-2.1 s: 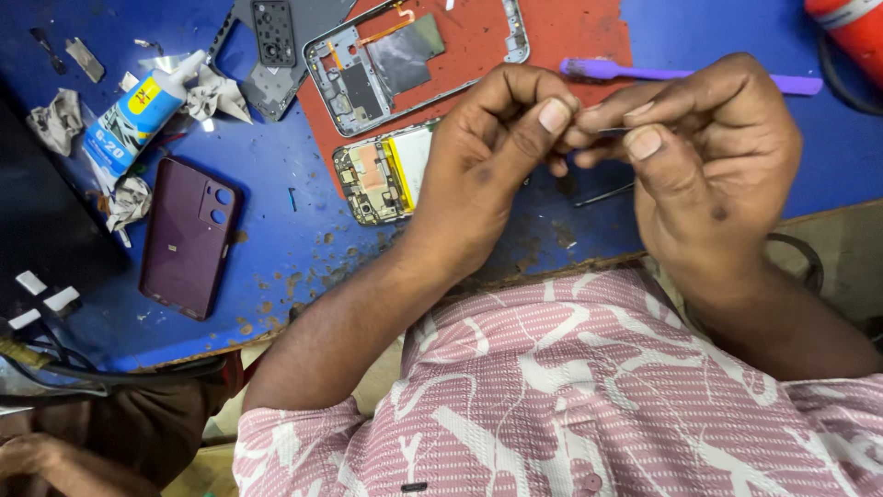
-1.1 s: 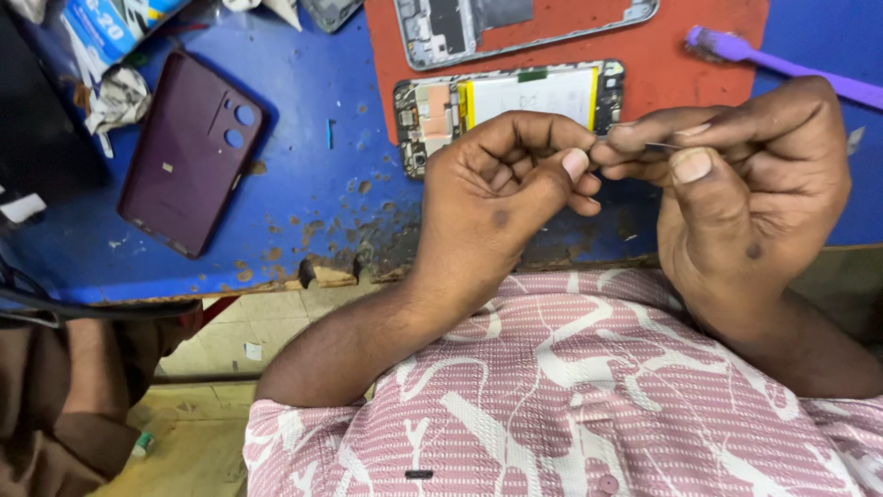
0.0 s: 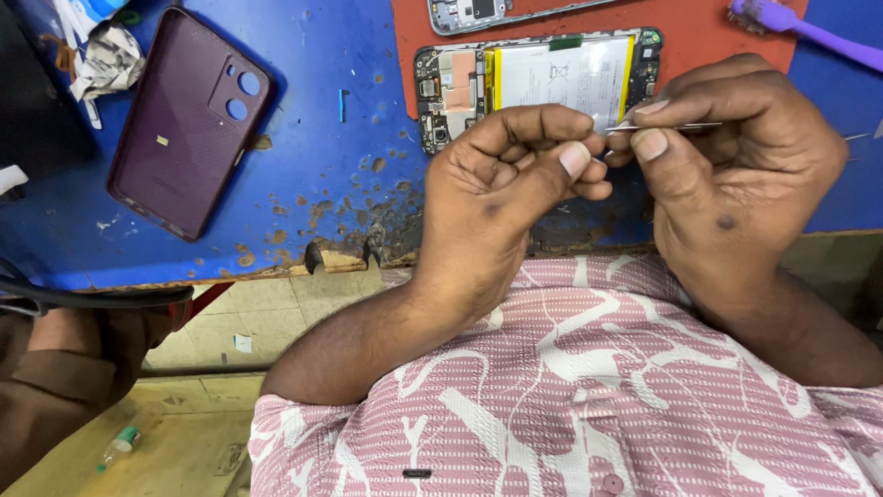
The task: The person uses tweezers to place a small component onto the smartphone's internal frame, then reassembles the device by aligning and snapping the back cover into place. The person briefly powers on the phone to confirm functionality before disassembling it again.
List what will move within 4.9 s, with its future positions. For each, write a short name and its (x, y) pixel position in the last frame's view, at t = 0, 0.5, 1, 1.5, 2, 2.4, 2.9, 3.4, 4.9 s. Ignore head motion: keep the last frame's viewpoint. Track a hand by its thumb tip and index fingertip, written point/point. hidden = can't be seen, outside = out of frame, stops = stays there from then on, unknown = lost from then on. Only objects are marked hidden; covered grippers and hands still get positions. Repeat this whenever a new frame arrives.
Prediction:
small scalpel blade: (654, 127) (618, 139) (606, 145) stops
tiny phone component: (597, 130) (595, 137) (592, 146) stops
left hand: (572, 148)/(580, 134) (581, 160)/(587, 144) (586, 158)/(588, 156) (584, 159)/(586, 154) (585, 157)/(588, 152) (586, 158)/(588, 153) (583, 158)/(585, 143) (586, 158)/(588, 156) (588, 159)/(590, 146)
right hand: (648, 127)/(662, 112) (636, 142)/(650, 132) (617, 148)/(639, 141) (621, 149)/(639, 142) (623, 144)/(639, 136) (626, 146)/(640, 141) (611, 147)/(631, 138) (616, 153)/(636, 139) (615, 144)/(638, 141)

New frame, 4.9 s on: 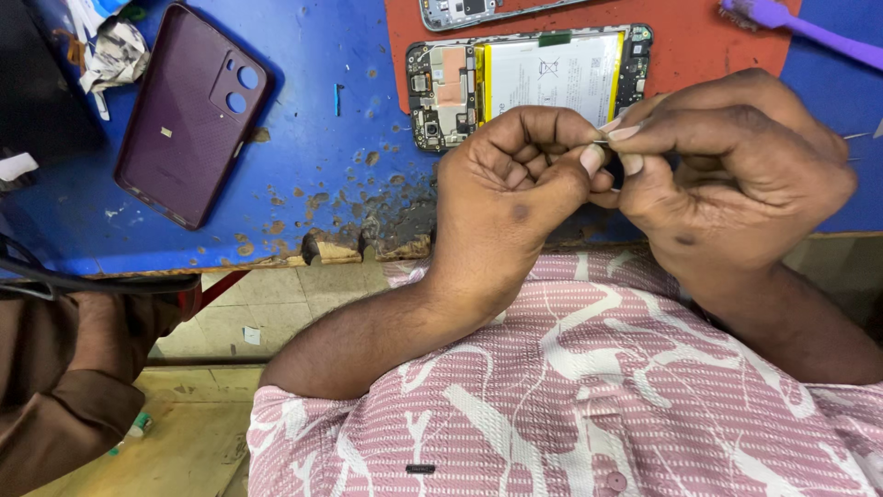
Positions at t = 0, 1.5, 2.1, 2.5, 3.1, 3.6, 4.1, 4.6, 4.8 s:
right hand: (617, 140)/(641, 137) (621, 145)/(648, 138) (614, 158)/(644, 135) (622, 152)/(641, 137) (627, 140)/(640, 137) (641, 138)/(645, 140) (619, 145)/(636, 135) (628, 151)/(638, 141) (626, 150)/(642, 144)

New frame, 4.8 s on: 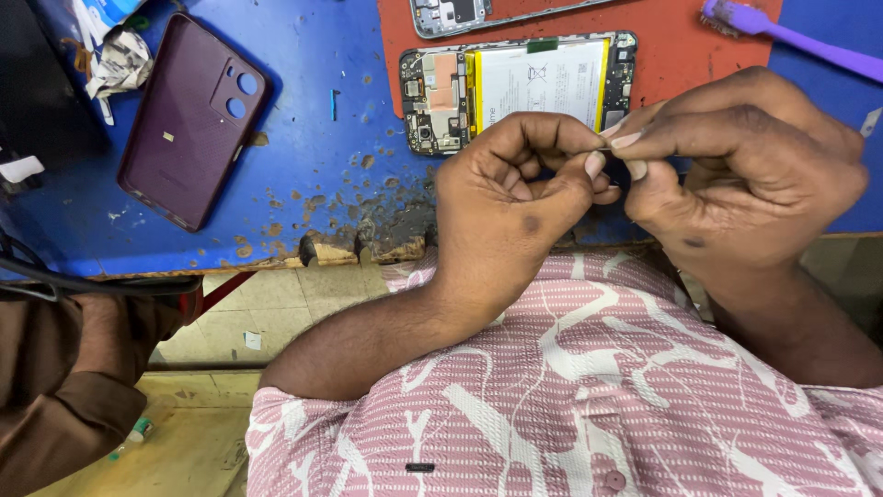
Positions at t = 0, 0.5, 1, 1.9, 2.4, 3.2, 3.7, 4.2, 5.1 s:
small scalpel blade: (607, 149) (614, 148) (755, 84) (756, 67) stops
metal tweezers: (841, 139) (841, 139) (841, 139) (791, 153) (780, 208) (789, 207) (768, 212) (791, 205) (772, 234)
left hand: (595, 163)/(592, 153) (593, 166)/(591, 145) (583, 155)/(587, 148) (589, 157)/(588, 148) (587, 160)/(584, 148) (593, 168)/(591, 151) (587, 181)/(575, 169) (591, 173)/(574, 167) (601, 174)/(602, 160)
right hand: (625, 151)/(641, 145) (646, 139)/(654, 137) (758, 140)/(761, 113) (720, 174)/(766, 134) (656, 187)/(694, 180) (693, 173)/(737, 167) (663, 189)/(696, 177) (701, 182)/(742, 170) (664, 177)/(730, 183)

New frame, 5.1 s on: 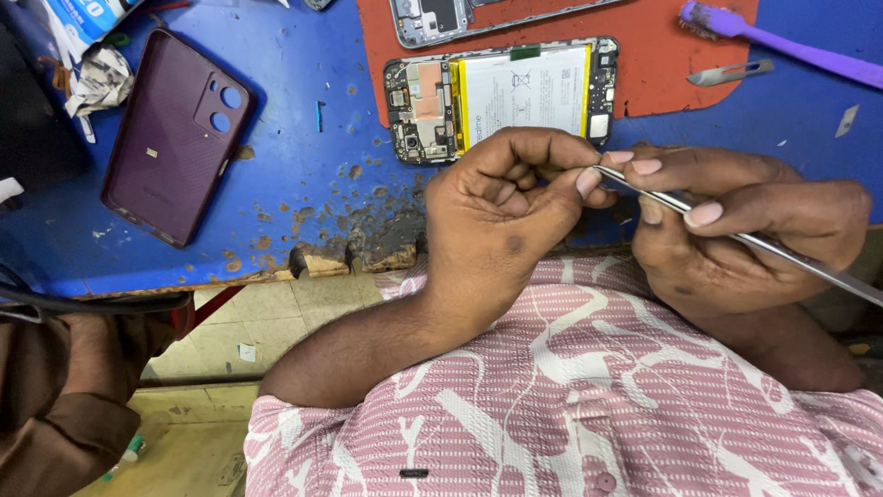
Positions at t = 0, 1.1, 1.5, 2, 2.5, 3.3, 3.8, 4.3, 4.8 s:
metal tweezers: (748, 237) (745, 238) (743, 238) (760, 200) (763, 170) (766, 180) (768, 181) (767, 207) (765, 219)
tiny phone component: (596, 167) (593, 165) (591, 164) (597, 158) (596, 168) (594, 178) (593, 179) (587, 183) (580, 184)
right hand: (644, 183)/(706, 188) (632, 192)/(676, 194) (633, 190)/(675, 197) (651, 159)/(711, 161) (669, 165)/(739, 144) (670, 176)/(729, 160) (674, 179)/(732, 161) (668, 189)/(727, 174) (653, 194)/(713, 185)

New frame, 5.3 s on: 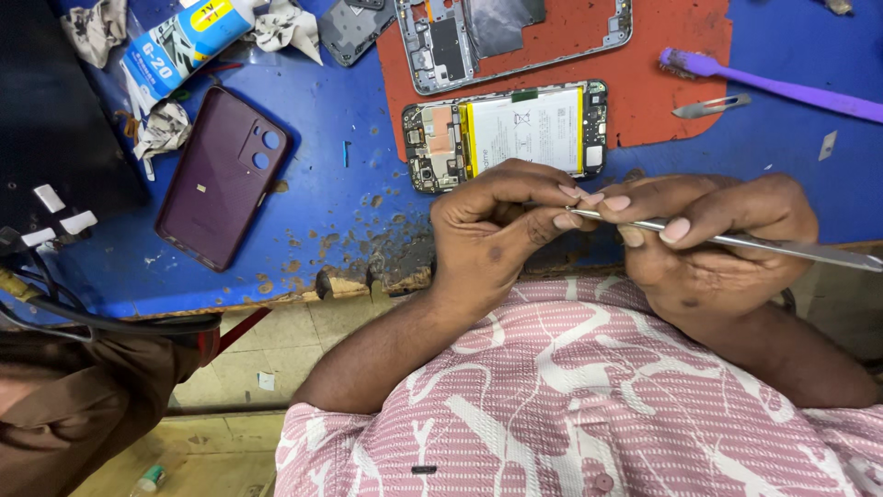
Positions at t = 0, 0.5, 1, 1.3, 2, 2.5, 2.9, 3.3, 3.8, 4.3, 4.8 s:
metal tweezers: (728, 239) (734, 242) (733, 229) (748, 186) (694, 121) (704, 178) (673, 237) (676, 247) (726, 207) stops
tiny phone component: (568, 208) (574, 215) (573, 212) hidden hidden hidden (534, 216) (532, 213) (528, 208) (523, 203) (519, 198)
left hand: (565, 217)/(565, 204) (562, 220)/(565, 210) (561, 217)/(566, 209) (550, 208)/(551, 200) (507, 208)/(513, 194) (515, 215)/(520, 200) (518, 216)/(523, 200) (520, 220)/(522, 203) (521, 176)/(528, 161) (497, 162)/(497, 149) (520, 204)/(514, 187)
right hand: (680, 234)/(668, 229) (661, 244)/(673, 226) (638, 220)/(671, 214) (660, 182)/(706, 171) (608, 136)/(642, 116) (631, 170)/(676, 148) (587, 230)/(608, 211) (594, 260)/(608, 233) (648, 180)/(680, 184) (650, 179)/(677, 172) (649, 179)/(692, 180)

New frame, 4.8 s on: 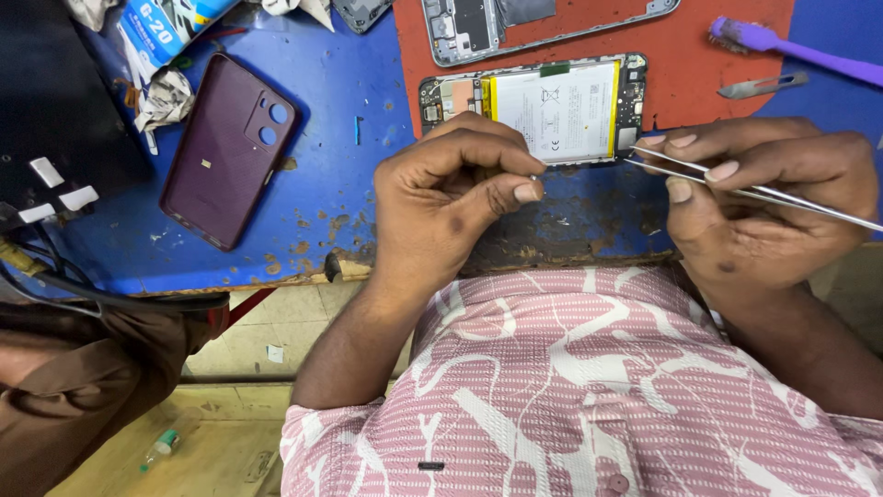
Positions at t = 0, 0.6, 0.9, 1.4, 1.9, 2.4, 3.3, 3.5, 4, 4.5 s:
metal tweezers: (766, 193) (729, 276) (717, 283) (714, 284) (773, 134) (765, 102) (777, 64) (754, 14) (598, 34) (599, 21)
tiny phone component: (535, 178) (561, 202) (560, 204) (562, 203) (626, 148) (628, 142) (656, 111) (637, 81) (545, 131) (571, 125)
opened smartphone with exposed battery: (533, 112) (533, 112) (533, 112) (533, 112) (533, 112) (533, 112) (511, 102) (501, 95) (507, 141) (519, 141)
left hand: (537, 184)/(530, 165) (557, 210)/(556, 195) (556, 212)/(556, 198) (558, 215)/(557, 200) (397, 139)/(394, 128) (372, 128)/(364, 121) (479, 160)/(462, 109) (480, 138)/(470, 97) (495, 161)/(478, 123) (498, 146)/(486, 135)
right hand: (678, 159)/(726, 161) (619, 263)/(658, 239) (621, 287)/(638, 262) (607, 268)/(638, 258) (706, 146)/(741, 123) (704, 118)/(748, 96) (753, 80)/(789, 58) (745, 50)/(726, 32) (578, 69)/(572, 69) (679, 89)/(714, 82)

